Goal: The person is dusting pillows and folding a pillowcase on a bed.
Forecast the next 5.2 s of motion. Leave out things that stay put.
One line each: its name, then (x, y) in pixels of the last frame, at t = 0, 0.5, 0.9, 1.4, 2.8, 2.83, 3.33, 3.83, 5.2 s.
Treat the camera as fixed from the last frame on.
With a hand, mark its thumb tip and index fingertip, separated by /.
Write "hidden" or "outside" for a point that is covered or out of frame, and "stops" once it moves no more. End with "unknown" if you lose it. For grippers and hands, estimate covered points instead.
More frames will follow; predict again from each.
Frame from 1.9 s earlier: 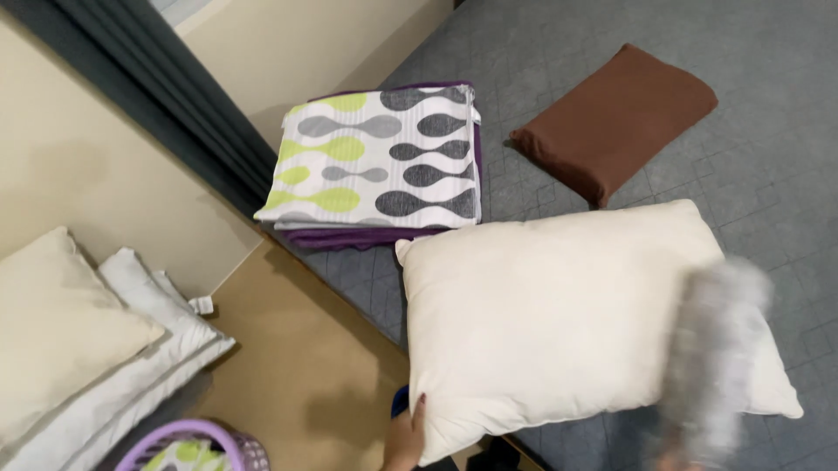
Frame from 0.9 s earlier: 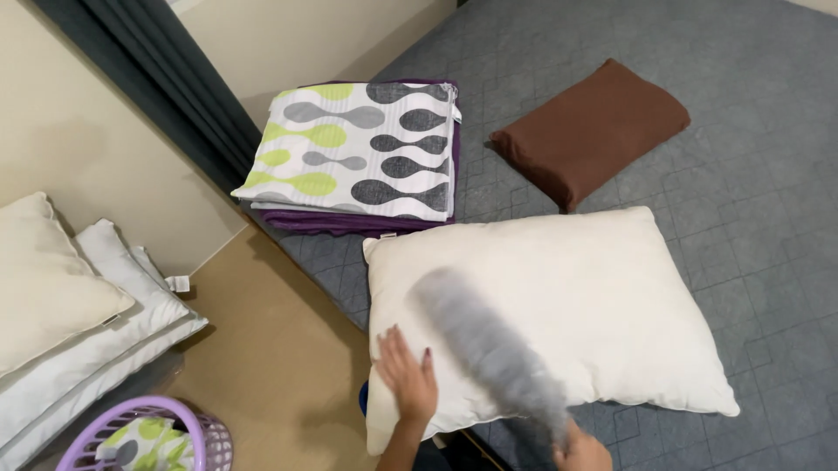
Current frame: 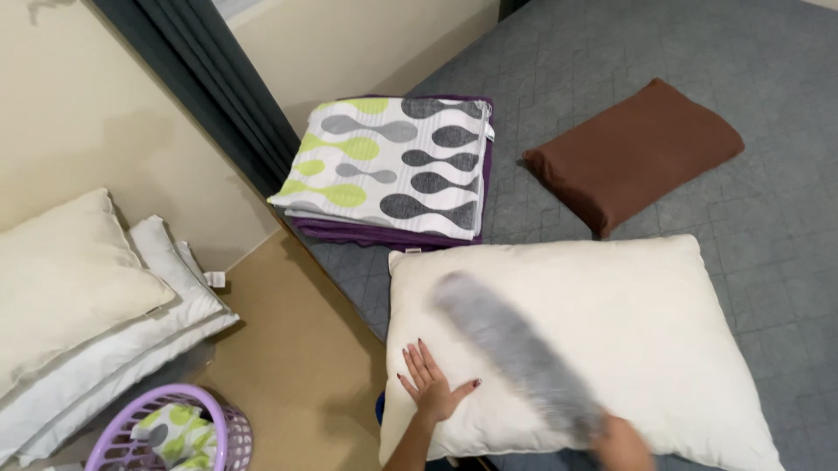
cream pillow: (570, 351) (570, 351) (570, 351) (570, 351) (551, 346) (552, 346) (575, 386) (572, 339) (556, 330)
gray fluffy duster: (521, 356) (554, 339) (581, 326) (472, 312) (813, 452) (828, 451) outside (500, 305) hidden
left hand: (477, 384)/(416, 344) (477, 384)/(413, 347) (476, 384)/(414, 347) (468, 379)/(414, 345) (429, 396)/(437, 387) (429, 397)/(438, 388) (342, 347)/(355, 351) (393, 372)/(407, 391) (390, 400)/(404, 419)

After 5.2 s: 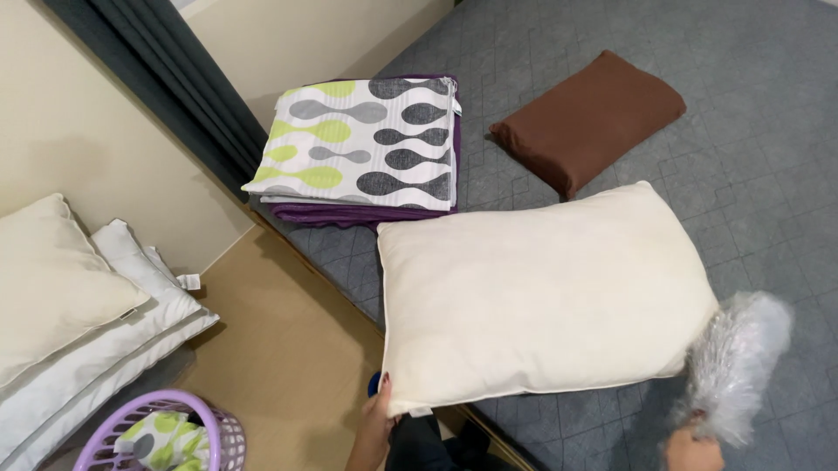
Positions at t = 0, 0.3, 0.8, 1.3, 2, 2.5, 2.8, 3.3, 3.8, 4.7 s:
cream pillow: (540, 298) (554, 299) (526, 303) (539, 313) (554, 310) (553, 298) stops
gray fluffy duster: hidden (402, 393) (692, 352) (580, 340) (482, 343) (515, 292) (661, 252) (414, 366) (690, 255) (740, 376)
left hand: (385, 380)/(400, 397) (373, 388)/(384, 389) (383, 395)/(389, 416) (394, 397)/(394, 417) (402, 391)/(401, 418) (457, 327)/(420, 301) (501, 346)/(446, 301) (496, 341)/(441, 297) (470, 362)/(421, 324) (460, 295)/(438, 268)

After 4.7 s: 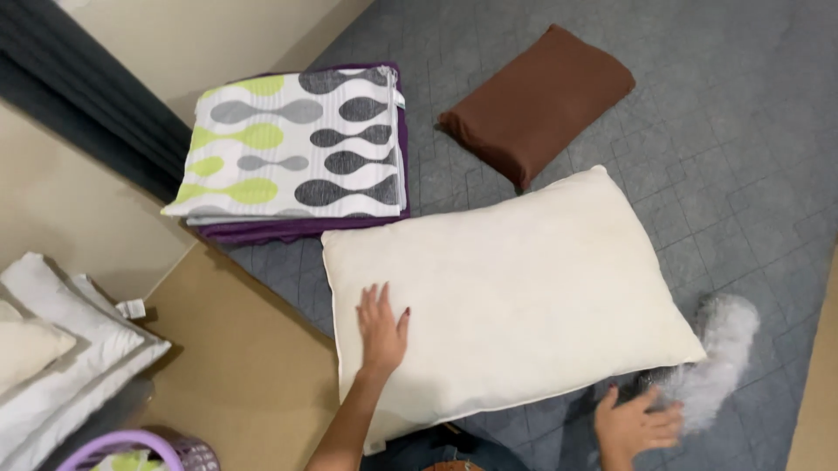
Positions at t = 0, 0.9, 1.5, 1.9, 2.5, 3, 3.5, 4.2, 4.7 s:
cream pillow: (504, 307) (523, 284) (252, 345) (164, 404) (67, 380) outside outside outside outside
left hand: (407, 311)/(381, 284) (468, 224)/(450, 229) (220, 313)/(208, 323) outside outside unknown
right hand: (612, 392)/(662, 394) (557, 357)/(545, 365) unknown

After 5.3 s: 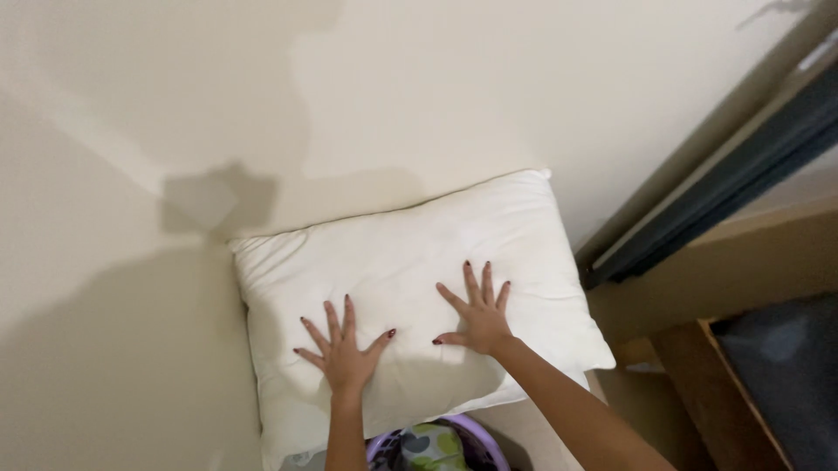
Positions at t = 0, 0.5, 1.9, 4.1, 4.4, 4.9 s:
cream pillow: (412, 314) (395, 259) hidden hidden hidden hidden
left hand: (394, 336)/(348, 301) (343, 284)/(304, 264) outside outside outside outside
right hand: (436, 346)/(440, 284) (590, 431)/(623, 398) outside unknown

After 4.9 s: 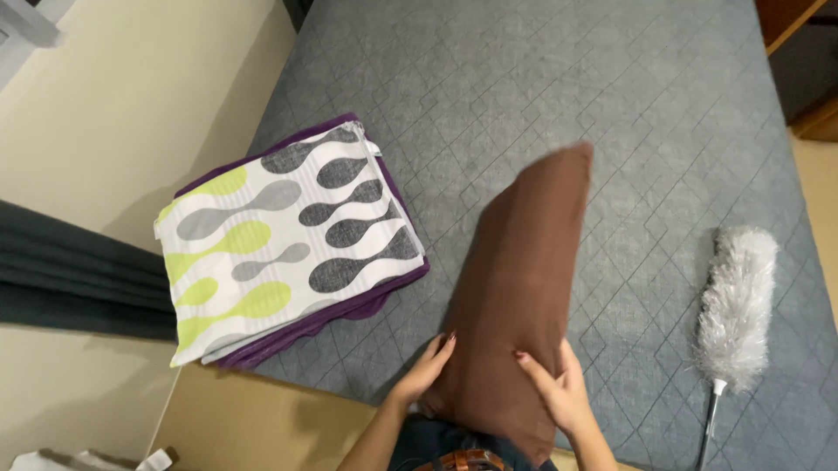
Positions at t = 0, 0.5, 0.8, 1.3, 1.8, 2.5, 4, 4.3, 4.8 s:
gray fluffy duster: (736, 310) (736, 310) (736, 310) (736, 310) (734, 290) (482, 297) outside (456, 375) (596, 346)
small brown pillow: (513, 301) (477, 299) (548, 302) (576, 319) (571, 323) (582, 332) (567, 335) (573, 331) (567, 342)
left hand: (450, 338)/(442, 334) (420, 258)/(430, 242) (396, 280)/(436, 265) (451, 328)/(438, 311) (459, 319)/(458, 324) (450, 345)/(455, 351) (442, 348)/(450, 348) (431, 347)/(443, 351) (449, 364)/(457, 367)
right hand: (526, 358)/(531, 333) (509, 433)/(505, 416) (605, 435)/(588, 416) (702, 428)/(711, 445) (699, 422)/(694, 436) (549, 438)/(559, 424) outside (523, 449)/(526, 454) (599, 447)/(595, 462)

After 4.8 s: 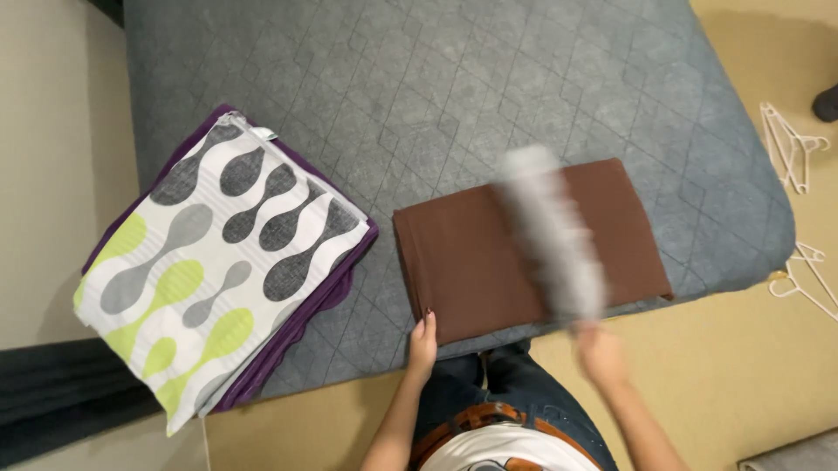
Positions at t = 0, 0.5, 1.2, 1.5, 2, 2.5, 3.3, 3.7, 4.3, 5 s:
gray fluffy duster: (553, 239) (678, 232) (626, 185) (617, 145) (658, 158) (622, 128) (642, 194) (446, 357) (408, 331) (585, 200)
small brown pillow: (524, 251) (514, 275) (524, 278) (512, 272) (500, 228) (454, 235) (468, 243) (463, 242) (473, 257) (469, 279)
left hand: (429, 315)/(438, 314) (423, 356)/(432, 349) (436, 352)/(441, 358) (420, 313)/(413, 301) (425, 264)/(435, 248) (437, 358)/(435, 342) (435, 382)/(441, 389) (431, 387)/(438, 384) (422, 405)/(430, 405) (367, 356)/(377, 360)
right hand: (586, 328)/(587, 340) (670, 276)/(684, 299) (625, 226)/(641, 228) (605, 221)/(640, 222) (613, 211)/(645, 205) (578, 201)/(597, 185) (633, 245)/(644, 256) (542, 336)/(523, 322) (503, 314)/(512, 310) (588, 262)/(600, 260)

